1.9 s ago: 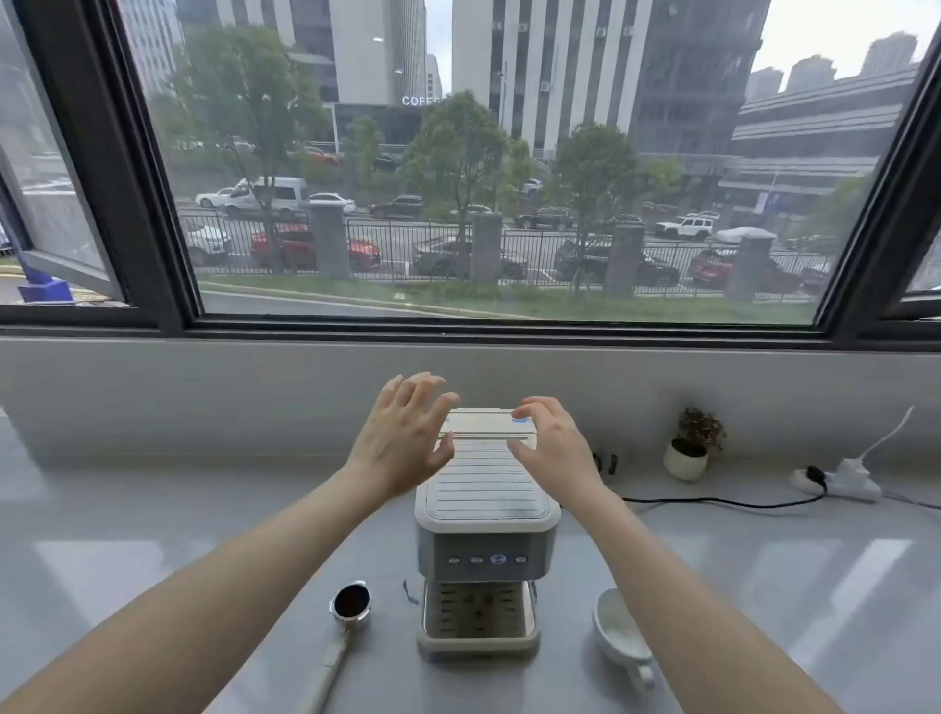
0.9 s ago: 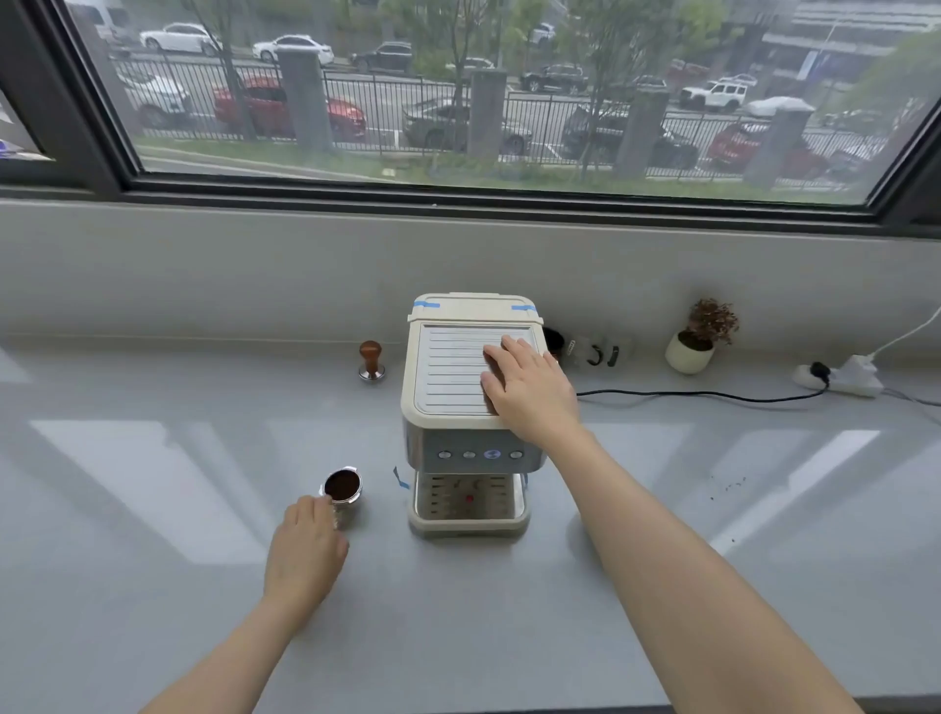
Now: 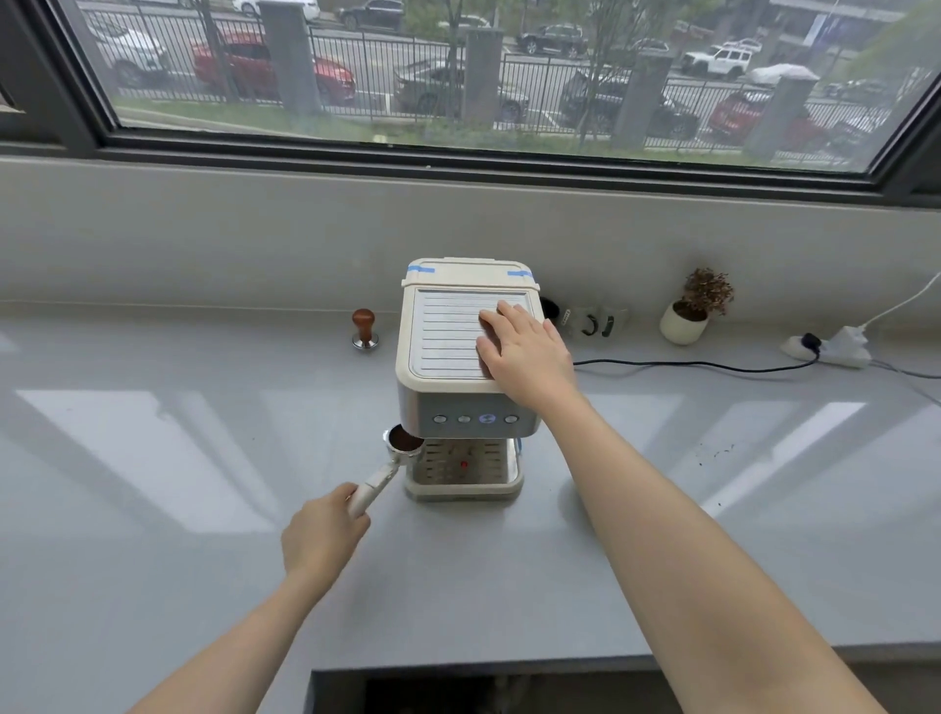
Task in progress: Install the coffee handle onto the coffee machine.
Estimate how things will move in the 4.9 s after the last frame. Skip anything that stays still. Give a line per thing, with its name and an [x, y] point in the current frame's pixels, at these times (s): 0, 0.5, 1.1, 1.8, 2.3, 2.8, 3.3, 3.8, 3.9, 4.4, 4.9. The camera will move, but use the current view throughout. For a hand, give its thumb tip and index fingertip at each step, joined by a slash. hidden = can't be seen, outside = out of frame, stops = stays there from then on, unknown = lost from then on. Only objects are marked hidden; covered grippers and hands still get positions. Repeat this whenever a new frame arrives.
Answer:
portafilter with cream handle: [378, 480] [422, 460] [405, 444] [420, 453] [438, 461] [438, 463] [443, 464] [444, 463] [444, 462] [458, 464] [457, 477]
left hand: [350, 517]/[357, 511] [398, 480]/[413, 470] [398, 457]/[406, 451] [408, 468]/[425, 448] [431, 486]/[438, 474] [444, 491]/[436, 498] [451, 488]/[439, 497] [455, 486]/[444, 494] [454, 485]/[443, 494] [474, 487]/[463, 498] [474, 486]/[466, 499]

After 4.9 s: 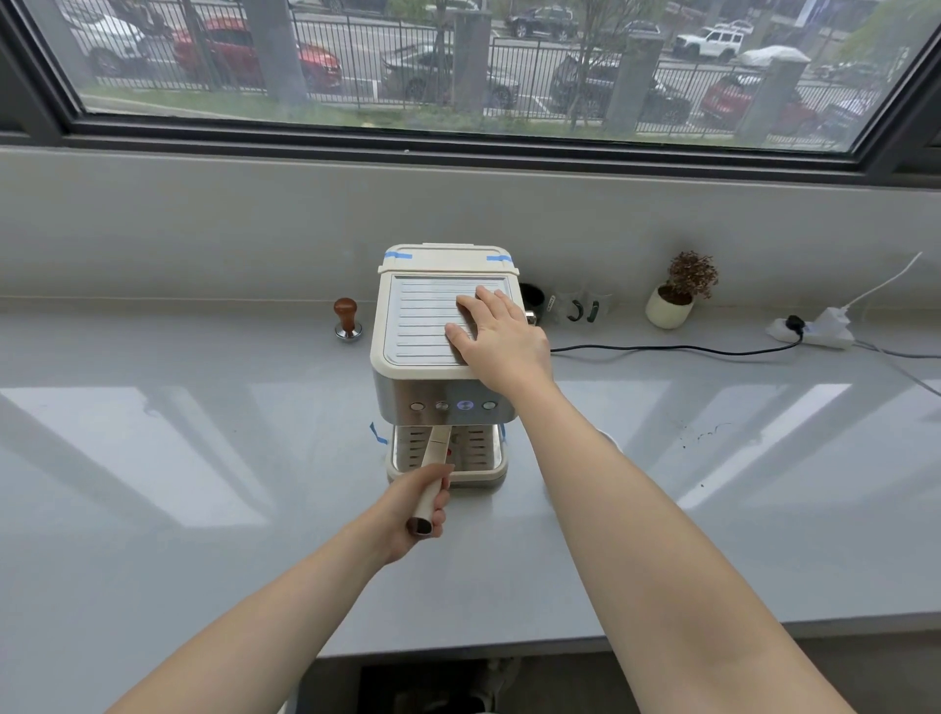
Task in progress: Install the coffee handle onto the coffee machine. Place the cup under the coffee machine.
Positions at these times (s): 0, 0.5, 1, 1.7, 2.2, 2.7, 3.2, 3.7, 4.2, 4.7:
white cup: [607, 443] [607, 443] [607, 443] [607, 443] [607, 443] [607, 443] [590, 460] [535, 431] [471, 440] [464, 442]
left hand: [455, 472]/[446, 486] [452, 471]/[440, 486] [452, 470]/[442, 486] [451, 487]/[449, 487] [434, 455]/[416, 451] [407, 368]/[402, 340] stops
right hand: [455, 320]/[463, 295] [457, 319]/[463, 295] [459, 318]/[465, 292] [471, 325]/[468, 308] [502, 361]/[490, 337] [611, 454]/[623, 436] [592, 486]/[584, 492] [554, 447]/[554, 461] [497, 431]/[508, 450] [486, 429]/[492, 450]

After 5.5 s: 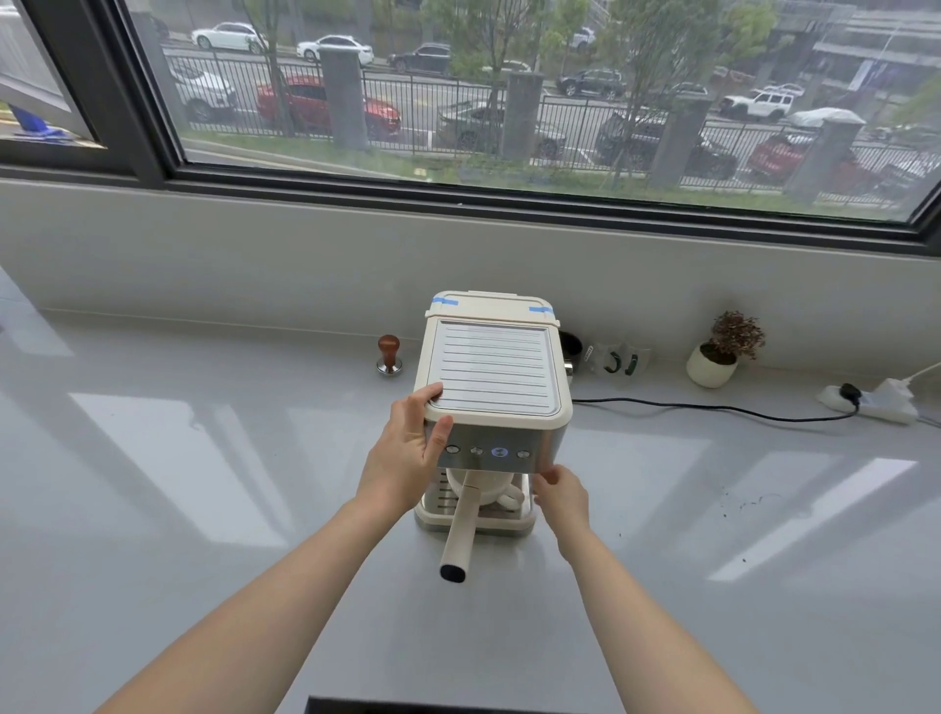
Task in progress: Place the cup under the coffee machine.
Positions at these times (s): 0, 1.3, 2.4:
right hand: [534, 476]/[534, 481] [496, 453]/[534, 400] [534, 427]/[546, 413]

